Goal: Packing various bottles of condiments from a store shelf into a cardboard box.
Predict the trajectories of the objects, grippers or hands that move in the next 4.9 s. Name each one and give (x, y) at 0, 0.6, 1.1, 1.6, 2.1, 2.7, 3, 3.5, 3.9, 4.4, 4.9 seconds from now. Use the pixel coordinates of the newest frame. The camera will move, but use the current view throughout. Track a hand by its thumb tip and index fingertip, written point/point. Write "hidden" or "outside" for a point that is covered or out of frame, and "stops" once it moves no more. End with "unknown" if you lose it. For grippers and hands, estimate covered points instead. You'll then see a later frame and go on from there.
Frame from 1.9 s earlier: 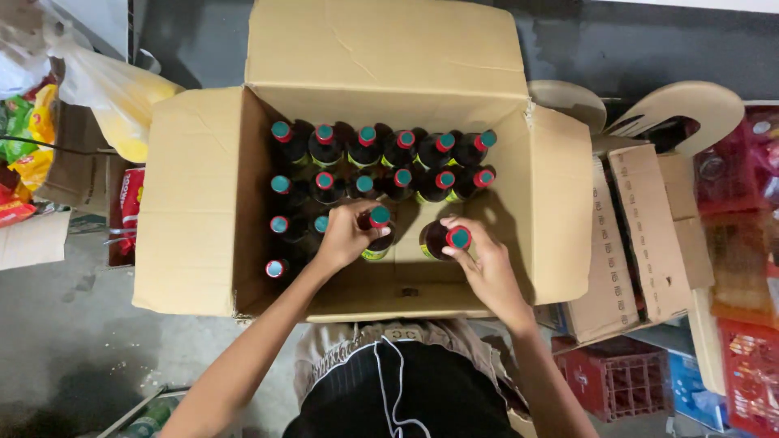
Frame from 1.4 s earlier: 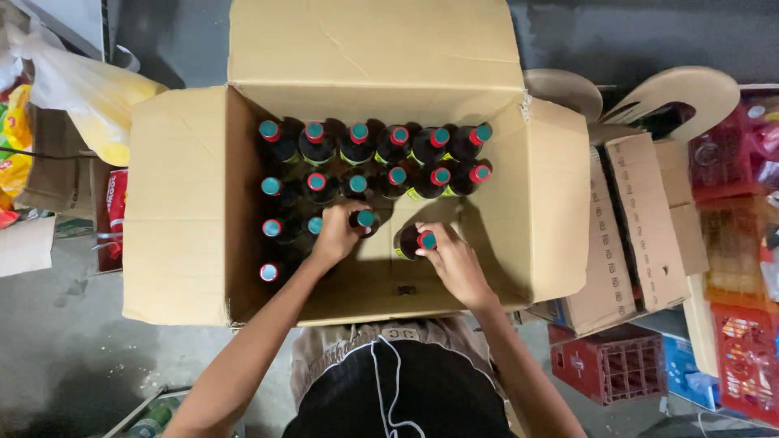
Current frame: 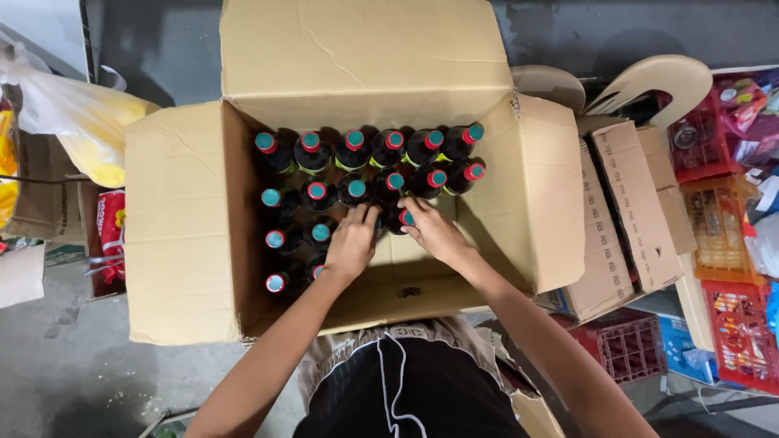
coconut vinegar bottle with yellow label: (400, 219) (406, 235) stops
left hand: (367, 239)/(375, 211) (373, 237)/(390, 215) (376, 239)/(403, 206) (432, 215)/(454, 182) (602, 80)/(683, 2) unknown
right hand: (403, 230)/(403, 205) (412, 246)/(423, 214) (412, 245)/(412, 202) (472, 198)/(478, 163) (717, 69)/(760, 5) outside unknown

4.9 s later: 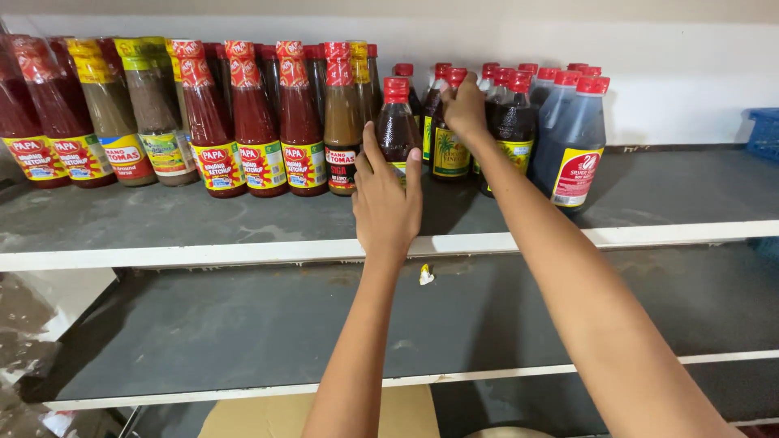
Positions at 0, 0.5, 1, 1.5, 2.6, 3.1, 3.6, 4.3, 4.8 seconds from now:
coconut vinegar bottle with yellow label: (398, 136) (394, 143) (394, 149) (394, 160) hidden outside outside outside outside
coconut vinegar bottle with yellow label: (450, 134) (446, 138) (459, 145) (457, 149) (489, 173) outside outside outside outside
left hand: (414, 150)/(365, 123) (406, 147)/(364, 121) (402, 150)/(365, 125) (404, 109)/(397, 103) unknown
right hand: (442, 85)/(460, 75) (442, 104)/(454, 95) (457, 93)/(462, 91) (454, 92)/(455, 92) (609, 171)/(619, 166) outside outside outside outside

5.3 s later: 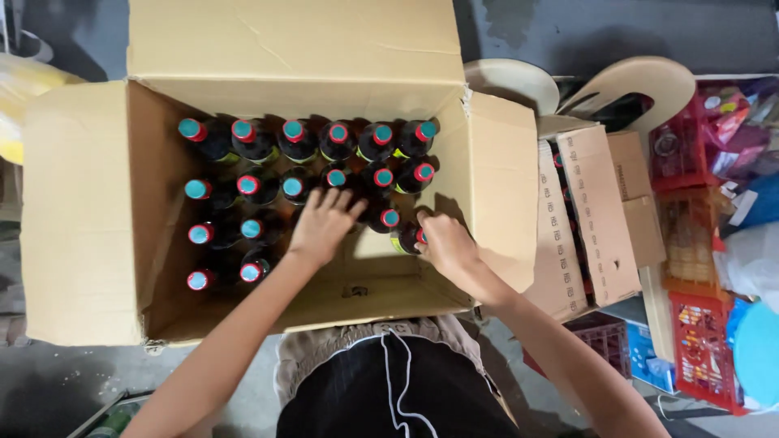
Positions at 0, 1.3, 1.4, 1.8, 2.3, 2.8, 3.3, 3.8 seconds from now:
coconut vinegar bottle with yellow label: (410, 238) (411, 234) (409, 236) (412, 233) (412, 231) (411, 228) (412, 219) (416, 215)
left hand: (333, 229)/(358, 199) (339, 224)/(344, 206) (339, 219)/(344, 211) (336, 224)/(342, 211) (386, 220)/(396, 207) (383, 219)/(389, 213) (380, 224)/(386, 216) (379, 226)/(388, 215)
right hand: (419, 246)/(425, 223) (423, 243)/(425, 221) (424, 243)/(426, 222) (425, 241)/(425, 220) (428, 238)/(427, 218) (428, 234)/(423, 221) (428, 224)/(420, 207) (431, 220)/(422, 204)

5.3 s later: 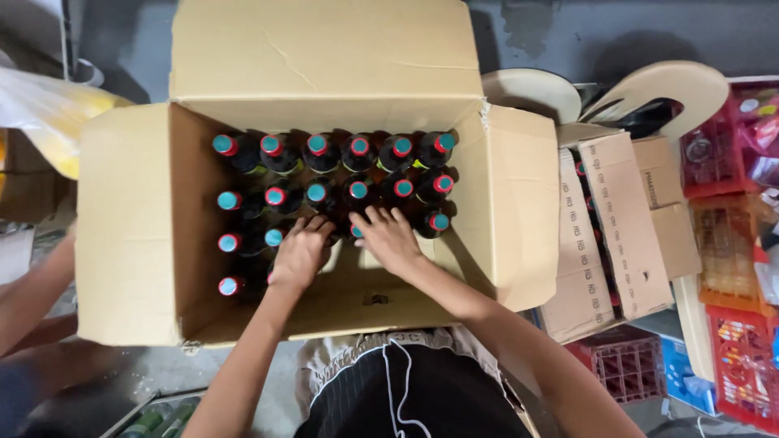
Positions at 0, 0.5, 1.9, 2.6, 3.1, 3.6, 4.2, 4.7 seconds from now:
left hand: (322, 244)/(331, 227) (341, 246)/(340, 228) outside unknown

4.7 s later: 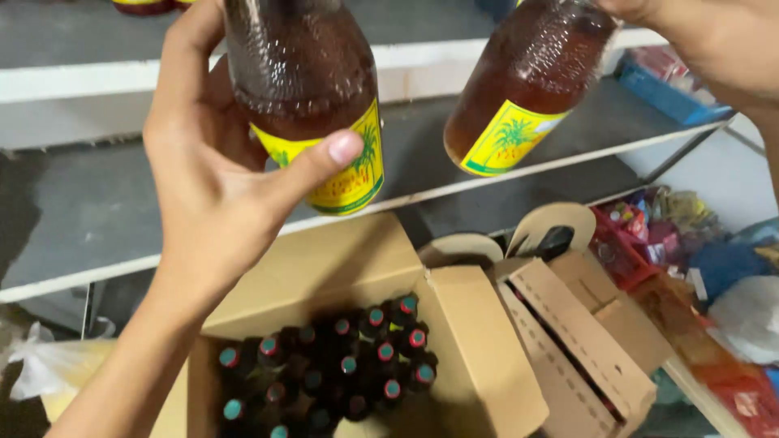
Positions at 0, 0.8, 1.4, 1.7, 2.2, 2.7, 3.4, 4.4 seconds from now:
coconut vinegar bottle with yellow label: (310, 103) (353, 419) outside outside outside outside hidden hidden
coconut vinegar bottle with yellow label: (526, 88) (440, 409) (412, 425) (402, 431) outside outside outside hidden
left hand: (355, 140)/outside outside/(356, 384) outside/(381, 426) outside/(373, 428) outside/(363, 430) outside outside/(344, 422) (412, 153)/(425, 130)
right hand: outside/(570, 0) (447, 432)/(437, 393) outside/(416, 414) outside/(406, 424) outside/(384, 431) outside/(374, 430) (393, 433)/(379, 403) (456, 165)/(450, 133)

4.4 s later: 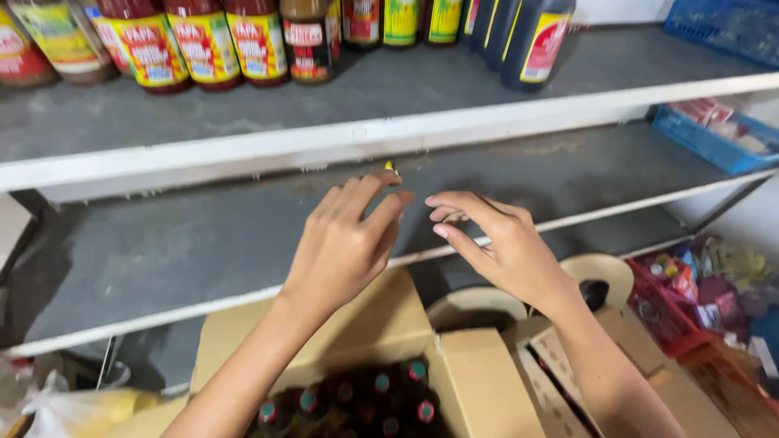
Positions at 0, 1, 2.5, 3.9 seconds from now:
coconut vinegar bottle with yellow label: (400, 21) outside (397, 16) (386, 9)
left hand: (392, 221)/(404, 200) outside outside outside
right hand: (441, 231)/(434, 198) (438, 75)/(444, 52) (438, 74)/(439, 50) outside

